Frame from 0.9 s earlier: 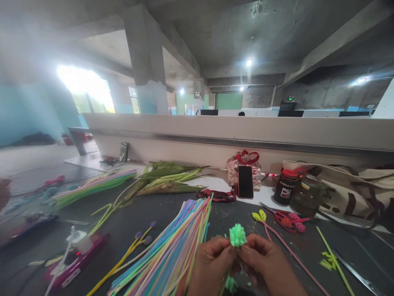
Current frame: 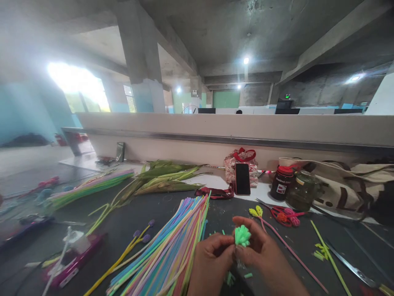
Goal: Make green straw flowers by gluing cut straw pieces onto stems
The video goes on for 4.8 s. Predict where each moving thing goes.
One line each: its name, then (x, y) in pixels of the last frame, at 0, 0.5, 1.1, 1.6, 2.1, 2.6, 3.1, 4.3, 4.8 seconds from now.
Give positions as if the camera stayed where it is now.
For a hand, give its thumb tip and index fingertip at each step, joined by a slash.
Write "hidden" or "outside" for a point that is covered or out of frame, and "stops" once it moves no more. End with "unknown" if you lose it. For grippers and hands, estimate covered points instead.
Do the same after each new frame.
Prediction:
green straw flower on a stem: (242, 237) (240, 234) (219, 220) (219, 217) (218, 223) (218, 223) (228, 220) (230, 225) (222, 227)
left hand: (237, 247)/(243, 249) (234, 245)/(238, 245) (221, 230)/(219, 228) (217, 232)/(220, 228) (223, 234)/(227, 235) (223, 232)/(228, 236) (228, 240)/(232, 234) (230, 243)/(232, 236) (227, 237)/(229, 241)
right hand: (236, 249)/(235, 223) (235, 244)/(234, 225) (226, 252)/(228, 252) (220, 232)/(225, 248) (221, 244)/(225, 259) (218, 243)/(223, 258) (227, 244)/(230, 256) (221, 252)/(220, 263) (222, 264)/(226, 268)

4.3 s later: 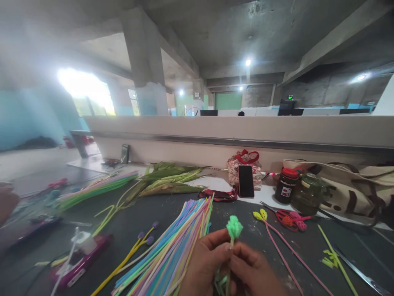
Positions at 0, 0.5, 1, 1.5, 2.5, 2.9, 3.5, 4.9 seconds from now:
green straw flower on a stem: (234, 229) (226, 230) (247, 254) (246, 255) (243, 242) (244, 241) (241, 240) (236, 240)
left hand: (234, 246)/(237, 239) (231, 241)/(233, 245) (246, 269)/(246, 285) (243, 271)/(244, 287) (236, 249)/(237, 266) (245, 254)/(234, 241) (235, 249)/(232, 249) (229, 241)/(227, 247)
right hand: (226, 256)/(224, 267) (227, 268)/(231, 272) (253, 285)/(238, 244) (247, 272)/(245, 257) (245, 258)/(237, 239) (240, 250)/(241, 245) (237, 252)/(236, 242) (245, 221)/(234, 231)

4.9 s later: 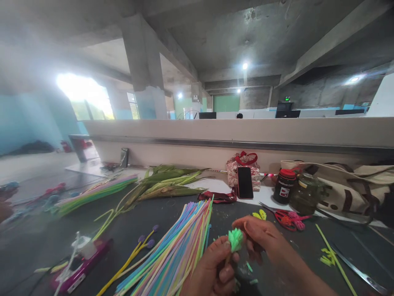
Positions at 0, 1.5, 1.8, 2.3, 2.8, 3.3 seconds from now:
green straw flower on a stem: (235, 240) (242, 249) (229, 238) (231, 240) (226, 236) (225, 234)
left hand: (229, 241)/(227, 248) (233, 249)/(234, 254) (224, 237)/(233, 254) (228, 238)/(237, 253) (223, 236)/(229, 250) (224, 239)/(226, 247)
right hand: (244, 222)/(234, 231) (243, 260)/(237, 252) (245, 231)/(233, 221) (239, 243)/(232, 233) (301, 217)/(295, 217) outside

